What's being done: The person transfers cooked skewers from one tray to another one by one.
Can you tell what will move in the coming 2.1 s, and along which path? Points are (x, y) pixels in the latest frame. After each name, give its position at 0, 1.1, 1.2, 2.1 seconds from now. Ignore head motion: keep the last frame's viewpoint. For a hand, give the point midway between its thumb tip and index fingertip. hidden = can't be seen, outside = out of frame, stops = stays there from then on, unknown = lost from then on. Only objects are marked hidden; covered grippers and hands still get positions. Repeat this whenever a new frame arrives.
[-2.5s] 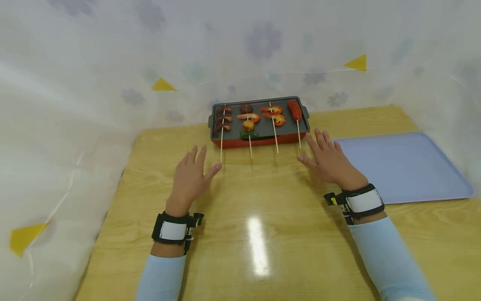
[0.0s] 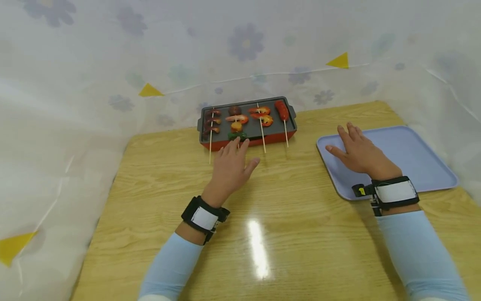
left hand: (255, 150) (280, 153) (282, 154) (304, 155)
right hand: (336, 138) (355, 133) (358, 134) (374, 134)

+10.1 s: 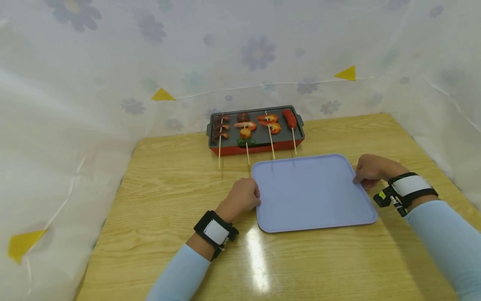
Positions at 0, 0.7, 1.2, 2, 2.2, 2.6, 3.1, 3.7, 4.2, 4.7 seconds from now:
lavender plastic tray: (311, 192) (299, 194) (291, 195) (276, 196) (273, 197) (274, 197) (268, 196) stops
left hand: (259, 201) (248, 202) (240, 204) (227, 204) (225, 204) (225, 205) (219, 204) (214, 191) stops
right hand: (360, 182) (349, 185) (341, 185) (327, 186) (325, 187) (325, 186) (319, 187) (311, 161) (296, 147) (295, 146)

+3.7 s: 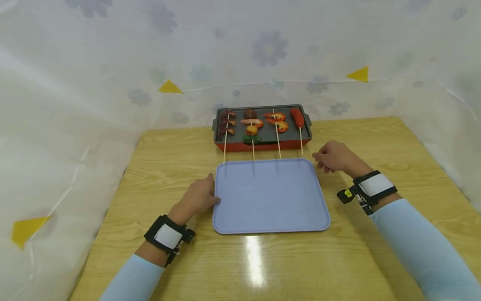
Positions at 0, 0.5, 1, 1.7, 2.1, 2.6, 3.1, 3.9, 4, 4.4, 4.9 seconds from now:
red sausage skewer: (299, 124) (299, 124) (299, 123) (303, 123) (308, 136) (314, 164) (315, 181) (313, 185) stops
right hand: (317, 162) (303, 147) (302, 146) (307, 148) (313, 163) (321, 195) (322, 210) (318, 216) (318, 216) (320, 206) (305, 172)

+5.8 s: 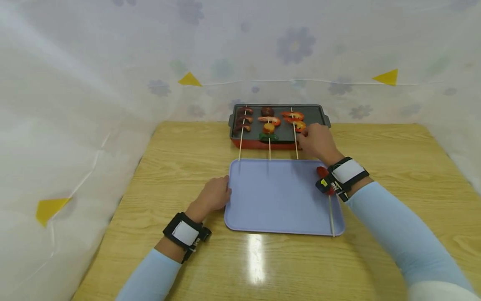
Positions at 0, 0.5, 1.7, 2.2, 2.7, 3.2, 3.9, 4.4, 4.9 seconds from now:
skewer with two orange shrimp: (295, 125) (295, 125) (297, 125) (301, 124) (302, 131) (308, 148) (312, 171) (309, 180) (307, 182)
right hand: (307, 141) (300, 143) (299, 144) (303, 146) (306, 157) (313, 177) (317, 202) (314, 209) (313, 213)

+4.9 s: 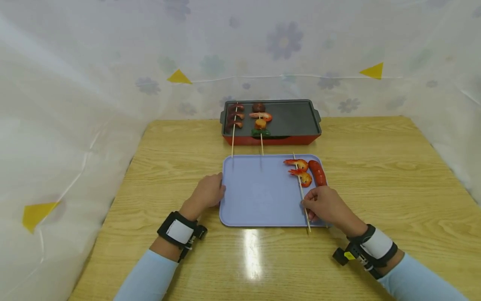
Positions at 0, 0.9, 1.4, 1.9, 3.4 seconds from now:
left hand: (226, 183) (226, 182) (226, 183) (226, 182) (250, 147)
right hand: (305, 206) (299, 208) (315, 187) (332, 192) (331, 192)

